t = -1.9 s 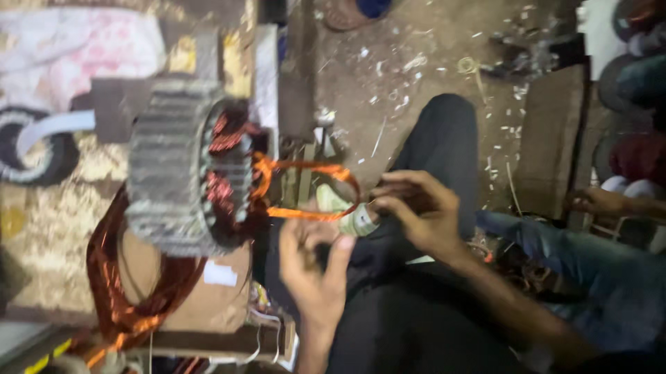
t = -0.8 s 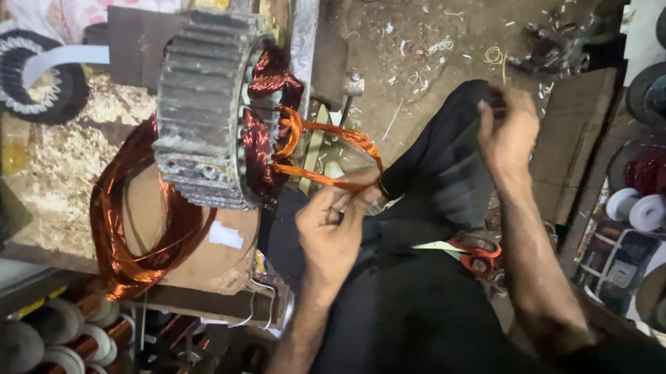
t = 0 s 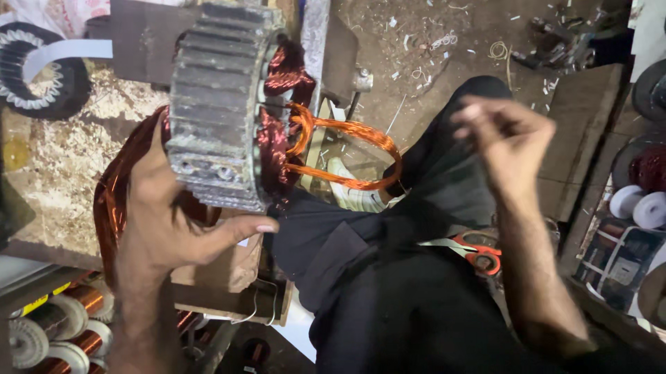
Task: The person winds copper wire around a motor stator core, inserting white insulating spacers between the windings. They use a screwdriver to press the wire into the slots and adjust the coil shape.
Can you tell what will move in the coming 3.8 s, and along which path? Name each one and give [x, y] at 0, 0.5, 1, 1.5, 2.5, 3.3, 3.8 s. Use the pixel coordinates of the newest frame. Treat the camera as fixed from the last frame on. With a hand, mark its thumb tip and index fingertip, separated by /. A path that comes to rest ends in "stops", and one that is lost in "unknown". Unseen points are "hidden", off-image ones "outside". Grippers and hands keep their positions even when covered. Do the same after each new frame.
ribbed grey motor stator with copper windings: [227, 108] [231, 107] [232, 110] [229, 109] [245, 112] [243, 121] [238, 140]
small orange copper wire loop: [346, 153] [346, 153] [352, 154] [351, 151] [341, 123] [308, 130] [301, 152]
left hand: [270, 227]/[249, 173] [271, 230]/[250, 172] [270, 232]/[244, 190] [266, 231]/[242, 180] [278, 238]/[251, 110] [230, 158]/[213, 155] [184, 182]/[217, 169]
right hand: [462, 115]/[457, 110] [475, 103]/[481, 98] [426, 134]/[397, 136] [427, 168]/[407, 129] [361, 171]/[342, 96] [305, 178]/[309, 156] [304, 184]/[302, 158]

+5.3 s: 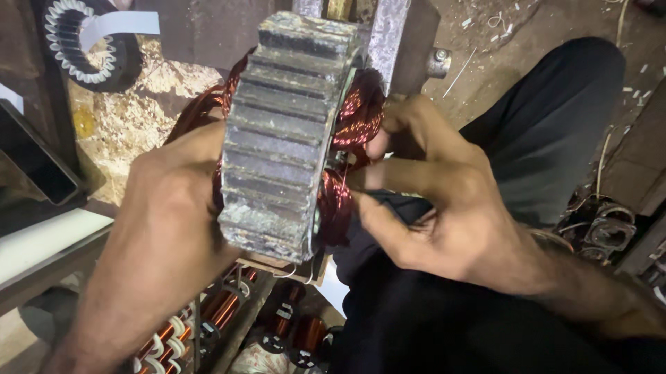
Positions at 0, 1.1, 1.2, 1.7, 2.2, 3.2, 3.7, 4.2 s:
ribbed grey motor stator with copper windings: [291, 137] [323, 144] stops
small white insulating spacer: hidden [278, 227] [289, 216] [357, 218] [368, 234] [402, 212] hidden hidden
left hand: [241, 201]/[268, 188] [283, 232]/[268, 228] [292, 228]/[275, 225] [348, 231]/[331, 206] [351, 238]/[345, 235] [179, 204]/[158, 183] [258, 174]/[240, 156] [269, 190]/[254, 169]
right hand: [363, 208]/[367, 182] [345, 226]/[314, 220] [339, 215]/[306, 209] [379, 211]/[372, 198] [389, 232]/[378, 223] [413, 222]/[409, 202] [410, 227]/[415, 208] [378, 211]/[371, 192]

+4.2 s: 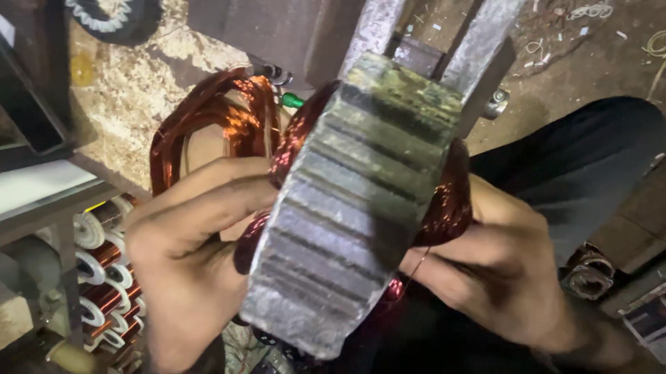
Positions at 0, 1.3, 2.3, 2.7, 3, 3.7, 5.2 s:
ribbed grey motor stator with copper windings: [354, 203] [354, 203] [328, 144] [324, 150] [320, 165] [310, 118] [281, 85]
small orange copper wire loop: hidden hidden [390, 211] [395, 201] [393, 214] [385, 225] [385, 225]
left hand: [284, 213]/[272, 187] [324, 184]/[341, 163] [361, 170]/[364, 127] [361, 164]/[342, 70] [327, 163]/[313, 76] [321, 129]/[330, 100] [268, 97]/[271, 41]
right hand: [396, 258]/[396, 241] [417, 212]/[419, 197] [406, 178]/[427, 167] [408, 181]/[422, 159] [408, 175]/[412, 154] [408, 161]/[410, 138] [394, 156]/[419, 175]

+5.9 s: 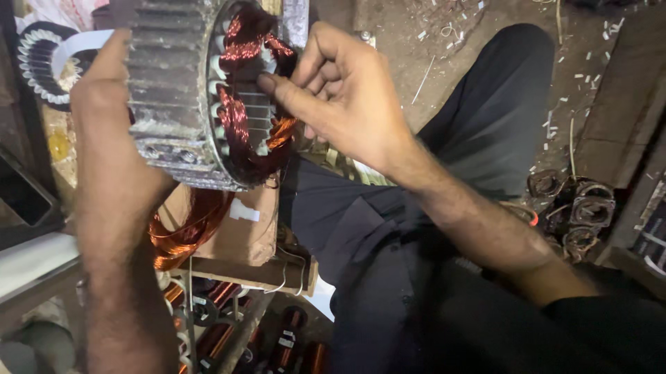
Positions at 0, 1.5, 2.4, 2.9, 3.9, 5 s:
ribbed grey motor stator with copper windings: [198, 91] [193, 91] [133, 104] [222, 87] [248, 83] [248, 83]
small white insulating spacer: hidden hidden hidden hidden [248, 214] [322, 190]
left hand: [207, 95]/[194, 65] [196, 121]/[173, 51] [215, 81]/[205, 47] [256, 90]/[251, 60] [249, 224]/[234, 216] [299, 189]/[293, 186]
right hand: [271, 87]/[304, 87] [275, 87]/[308, 88] [287, 88]/[291, 30] [303, 87]/[311, 37] [285, 226]/[252, 207] [340, 184]/[335, 174]

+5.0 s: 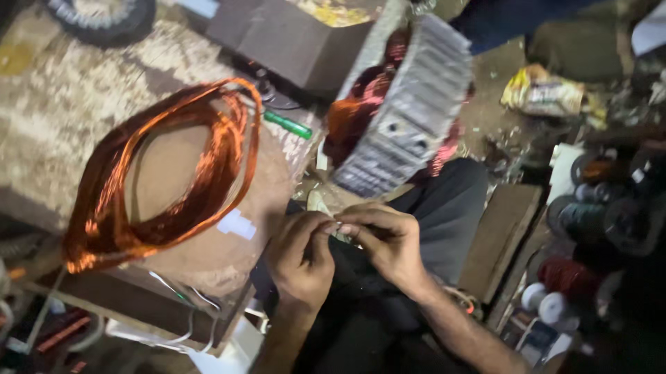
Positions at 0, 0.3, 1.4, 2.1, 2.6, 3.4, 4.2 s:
ribbed grey motor stator with copper windings: [404, 109] [404, 109] [355, 106] [340, 105] [343, 105] [337, 97] [310, 99]
small white insulating spacer: [338, 229] [342, 223] [408, 142] hidden hidden [394, 121] hidden
left hand: [324, 221]/[324, 215] [320, 215]/[320, 211] [370, 134]/[379, 55] [337, 134]/[347, 82] [346, 132]/[358, 81] [325, 84]/[335, 63] [287, 88]/[298, 78]
right hand: [348, 229]/[346, 219] [352, 223]/[349, 218] [395, 137]/[409, 131] [405, 127]/[409, 117] [400, 133]/[408, 121] [400, 133]/[405, 122] [407, 134]/[410, 125]

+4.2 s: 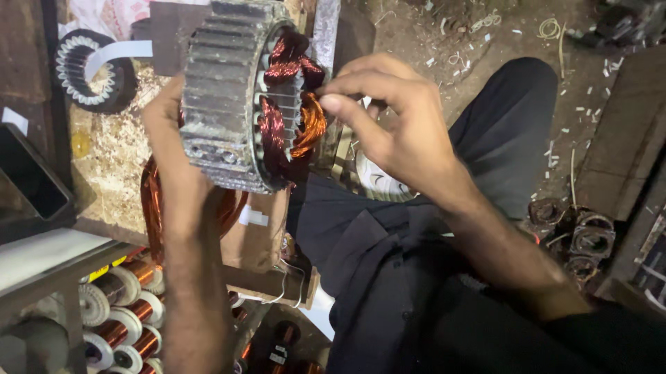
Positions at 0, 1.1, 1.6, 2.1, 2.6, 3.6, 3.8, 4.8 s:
ribbed grey motor stator with copper windings: [241, 98] [245, 97] [251, 104] [263, 104] [273, 96] [275, 90] [249, 104] [294, 115]
small orange copper wire loop: [310, 125] [310, 125] [308, 117] [304, 107] hidden hidden hidden hidden
left hand: [216, 98]/[223, 84] [226, 126]/[227, 119] [244, 127]/[242, 115] [235, 113]/[246, 119] [247, 119]/[232, 101] [219, 96]/[207, 70] [183, 126]/[150, 78] [276, 166]/[242, 119]
right hand: [328, 101]/[328, 90] [377, 92]/[376, 62] [303, 146]/[301, 137] [295, 148]/[295, 132] [324, 124]/[315, 129] [385, 95]/[383, 85] [419, 51]/[381, 63] [371, 45]/[353, 45]

